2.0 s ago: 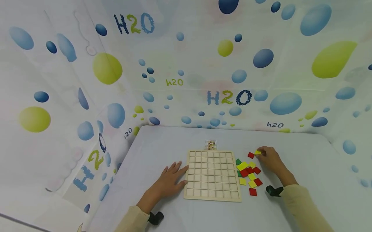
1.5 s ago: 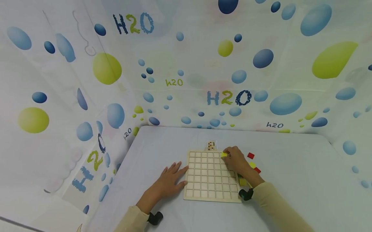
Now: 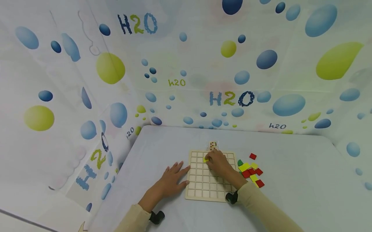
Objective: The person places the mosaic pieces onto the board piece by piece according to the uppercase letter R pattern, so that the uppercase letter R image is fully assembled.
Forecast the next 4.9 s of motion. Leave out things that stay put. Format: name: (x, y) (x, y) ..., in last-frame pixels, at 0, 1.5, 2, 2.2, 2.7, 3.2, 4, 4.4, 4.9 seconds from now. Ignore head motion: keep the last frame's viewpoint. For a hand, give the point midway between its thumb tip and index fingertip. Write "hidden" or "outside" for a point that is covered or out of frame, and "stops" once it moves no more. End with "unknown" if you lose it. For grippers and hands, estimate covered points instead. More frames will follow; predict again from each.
red square tile: (253, 157) (255, 155) (253, 153) (248, 151) (227, 152) (213, 158) stops
right hand: (202, 161) (249, 156) (247, 154) (242, 153) (220, 153) (207, 161) (220, 158) (249, 162) (250, 161)

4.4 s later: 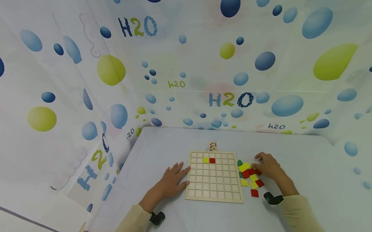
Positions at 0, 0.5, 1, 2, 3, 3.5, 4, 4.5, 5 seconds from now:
yellow square tile: (254, 163) (255, 160) (253, 158) (219, 159) stops
green quarter-circle tile: (239, 163) (239, 163) (239, 163) hidden (240, 162) (240, 162) (242, 157) (243, 158) (243, 155)
right hand: (248, 162) (249, 161) (247, 159) (214, 160) (235, 161) (234, 161) (237, 159) (235, 159) (236, 156)

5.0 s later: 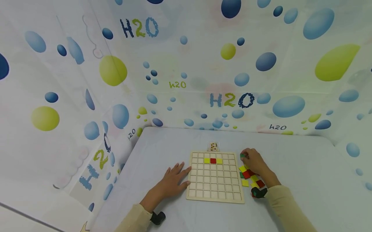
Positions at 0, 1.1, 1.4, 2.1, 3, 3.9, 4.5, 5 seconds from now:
green quarter-circle tile: (244, 155) (226, 161) stops
red square tile: (259, 172) (259, 172) (259, 172) hidden (261, 165) (235, 156) (210, 163) (207, 165)
right hand: (236, 157) (219, 163) (220, 163) (244, 161) (256, 166) (229, 156) (204, 164) (202, 166)

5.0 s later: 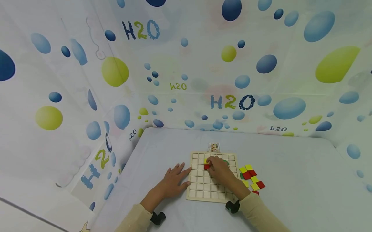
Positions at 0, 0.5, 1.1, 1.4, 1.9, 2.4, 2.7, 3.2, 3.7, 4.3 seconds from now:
red square tile: (253, 173) (253, 173) (254, 170) (258, 168) (260, 168) (256, 165) (249, 160) (228, 167) stops
right hand: (202, 167) (213, 166) (246, 171) (250, 169) (254, 170) (250, 166) (242, 161) (221, 167) (221, 170) (242, 166)

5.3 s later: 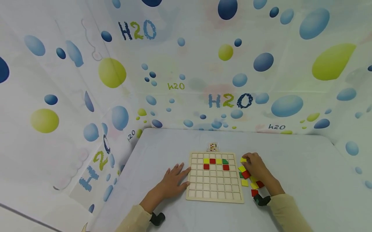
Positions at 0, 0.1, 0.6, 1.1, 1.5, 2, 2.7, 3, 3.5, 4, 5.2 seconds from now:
yellow square tile: (244, 160) (243, 159) (222, 161) (206, 171) stops
red square tile: (246, 174) (246, 174) (246, 174) (246, 174) (246, 174) (246, 174) (246, 174) (248, 172) (252, 166) (238, 159) (213, 172)
right hand: (238, 161) (237, 160) (217, 162) (201, 173) (201, 175) (203, 175) (237, 173) (241, 173) (246, 167) (231, 161) (207, 175)

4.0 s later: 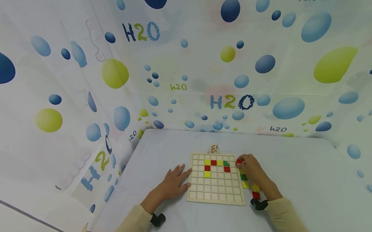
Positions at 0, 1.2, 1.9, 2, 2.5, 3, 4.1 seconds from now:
red square tile: (239, 161) (214, 174) stops
yellow square tile: (243, 171) (243, 171) (243, 171) (243, 171) (245, 167) (245, 166) (221, 175)
right hand: (232, 162) (208, 176) (232, 167) (236, 168) (239, 167) (239, 167) (215, 176)

